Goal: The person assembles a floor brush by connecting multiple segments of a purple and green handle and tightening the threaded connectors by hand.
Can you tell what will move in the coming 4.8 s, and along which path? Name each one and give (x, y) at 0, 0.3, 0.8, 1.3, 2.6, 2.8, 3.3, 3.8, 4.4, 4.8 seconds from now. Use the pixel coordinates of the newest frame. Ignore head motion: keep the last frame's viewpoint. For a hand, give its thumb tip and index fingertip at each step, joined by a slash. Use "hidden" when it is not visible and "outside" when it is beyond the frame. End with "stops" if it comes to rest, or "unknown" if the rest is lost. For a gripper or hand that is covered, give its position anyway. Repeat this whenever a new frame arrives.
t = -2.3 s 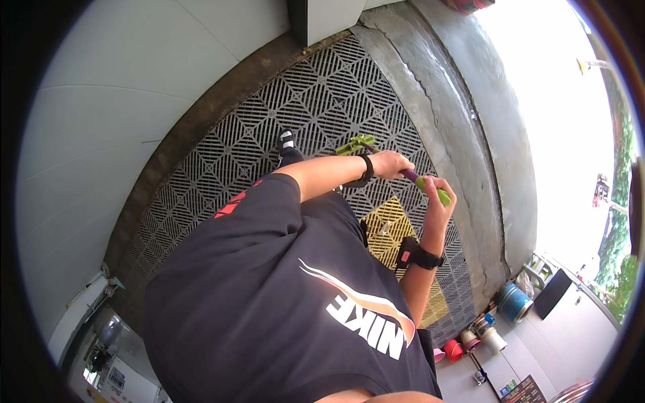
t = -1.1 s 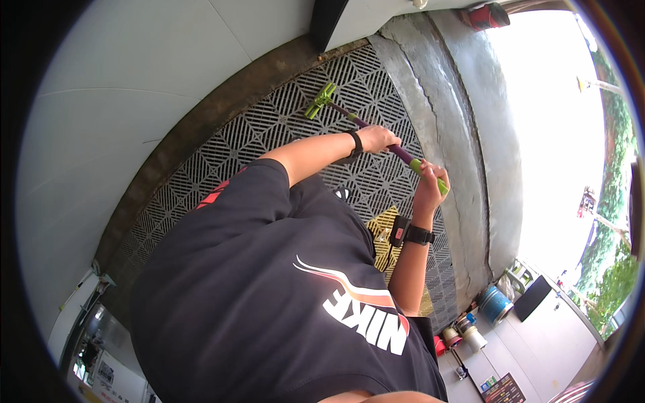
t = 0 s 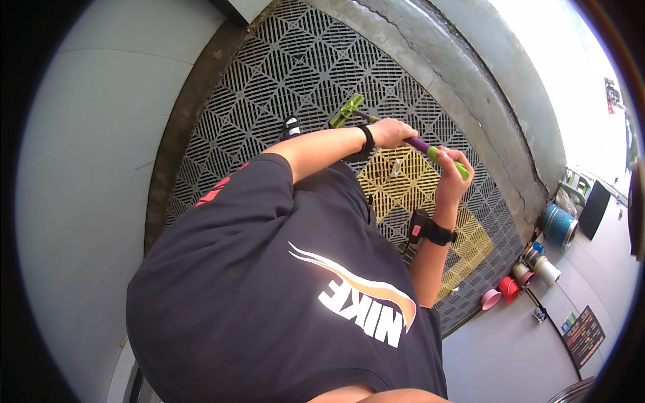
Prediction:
purple and green floor brush: (395, 132) (357, 103) (318, 72) (351, 119) (426, 218) (423, 218) (435, 218) (473, 260) (476, 259) (464, 237)
left hand: (404, 139)/(407, 133) (359, 109)/(363, 101) (330, 86)/(333, 75) (359, 135)/(363, 131) (416, 221)/(422, 219) (415, 219)/(421, 217) (431, 220)/(436, 216) (468, 255)/(471, 252) (464, 247)/(468, 247) (456, 234)/(461, 230)
right hand: (436, 143)/(436, 144) (349, 97)/(355, 106) (326, 73)/(336, 82) (388, 163)/(394, 172) (432, 262)/(435, 268) (428, 259)/(430, 266) (450, 259)/(451, 265) (487, 283)/(487, 286) (481, 285)/(483, 287) (486, 267)/(486, 266)

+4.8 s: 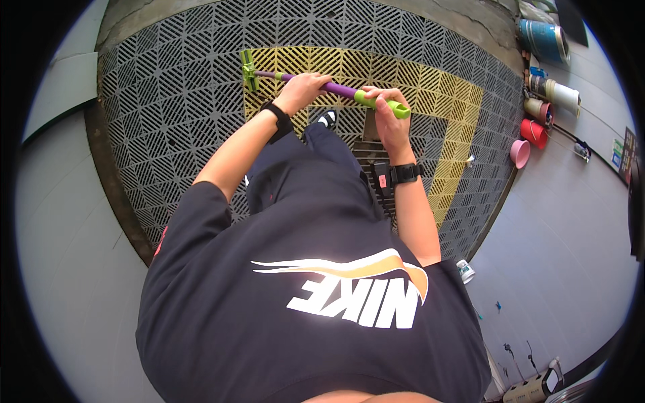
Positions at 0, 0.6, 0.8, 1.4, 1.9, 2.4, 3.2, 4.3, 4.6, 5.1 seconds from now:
purple and green floor brush: (312, 84) (391, 89) (443, 102) (450, 88) (448, 91) (475, 102) (526, 110) (508, 93) (508, 105) (534, 134)
left hand: (326, 89)/(328, 79) (394, 91)/(398, 88) (438, 105)/(441, 100) (429, 88)/(435, 84) (433, 90)/(438, 82) (458, 102)/(461, 95) (515, 112)/(517, 108) (496, 97)/(497, 96) (499, 108)/(501, 105) (526, 134)/(527, 130)
right hand: (378, 96)/(378, 96) (454, 107)/(453, 109) (493, 123)/(492, 127) (476, 105)/(478, 109) (477, 109)/(480, 113) (505, 122)/(508, 126) (549, 127)/(549, 131) (538, 120)/(539, 123) (536, 131)/(538, 134) (553, 151)/(553, 154)

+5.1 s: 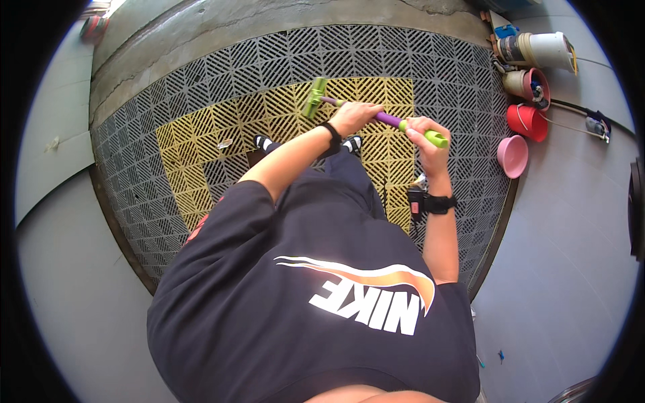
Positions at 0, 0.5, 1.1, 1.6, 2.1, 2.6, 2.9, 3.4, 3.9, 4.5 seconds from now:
purple and green floor brush: (365, 112) (400, 106) (309, 88) (357, 96) (474, 101) (475, 93) (460, 89) (442, 84) (487, 108) (541, 121)
left hand: (383, 117)/(385, 109) (396, 106)/(399, 101) (317, 90)/(318, 85) (364, 101)/(364, 95) (468, 103)/(468, 97) (455, 103)/(451, 97) (442, 94)/(438, 88) (429, 91)/(428, 83) (478, 111)/(479, 104) (527, 120)/(526, 114)
right hand: (412, 128)/(419, 134) (402, 111)/(412, 117) (331, 88)/(343, 89) (407, 108)/(416, 110) (513, 114)/(517, 117) (485, 106)/(486, 103) (467, 97)/(470, 96) (479, 92)/(480, 96) (521, 123)/(522, 125) (560, 126)/(559, 129)

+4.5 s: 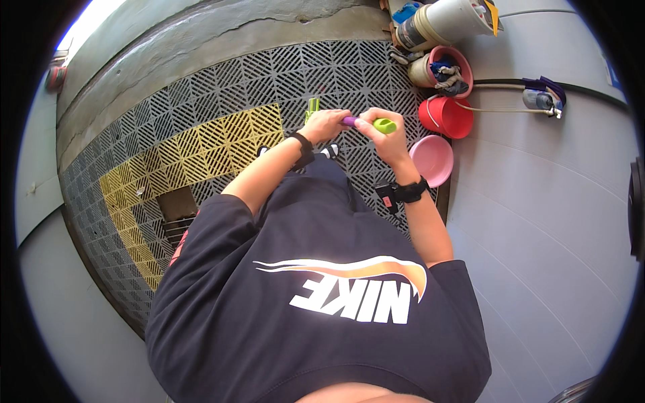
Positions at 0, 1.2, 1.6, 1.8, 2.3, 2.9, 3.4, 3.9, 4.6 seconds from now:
purple and green floor brush: (343, 120) (300, 120) (413, 119) (450, 130) (461, 138) (416, 133) (437, 120) (459, 134) (458, 145)
left hand: (342, 123)/(342, 115) (311, 126)/(309, 118) (407, 125)/(409, 119) (439, 134)/(442, 130) (445, 150)/(449, 148) (392, 147)/(397, 151) (417, 136)/(423, 138) (439, 141)/(444, 143) (446, 155)/(444, 150)
right hand: (346, 118)/(354, 123) (337, 126)/(345, 130) (454, 132)/(455, 137) (483, 147)/(483, 153) (477, 172)/(480, 171) (409, 162)/(407, 164) (446, 144)/(441, 143) (472, 148)/(475, 152) (451, 162)/(458, 160)

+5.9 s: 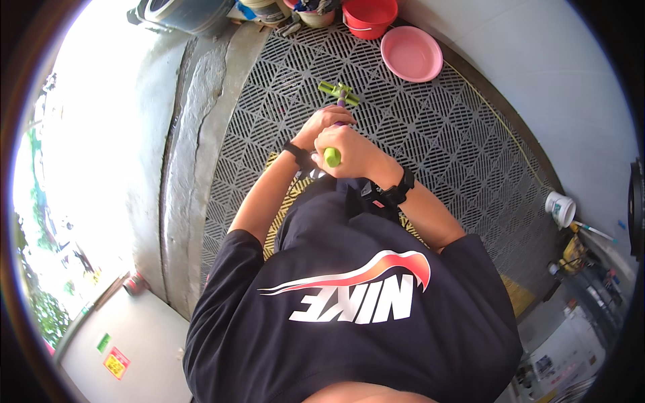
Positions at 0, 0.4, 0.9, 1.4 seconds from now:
purple and green floor brush: (339, 117) (343, 105) (317, 123) (309, 141)
left hand: (344, 125)/(352, 118) (324, 149)/(330, 135) (319, 134)/(324, 134) (307, 167)/(313, 155)
right hand: (314, 159)/(325, 155) (309, 165)/(318, 148) (301, 178)/(304, 151) (292, 188)/(304, 175)

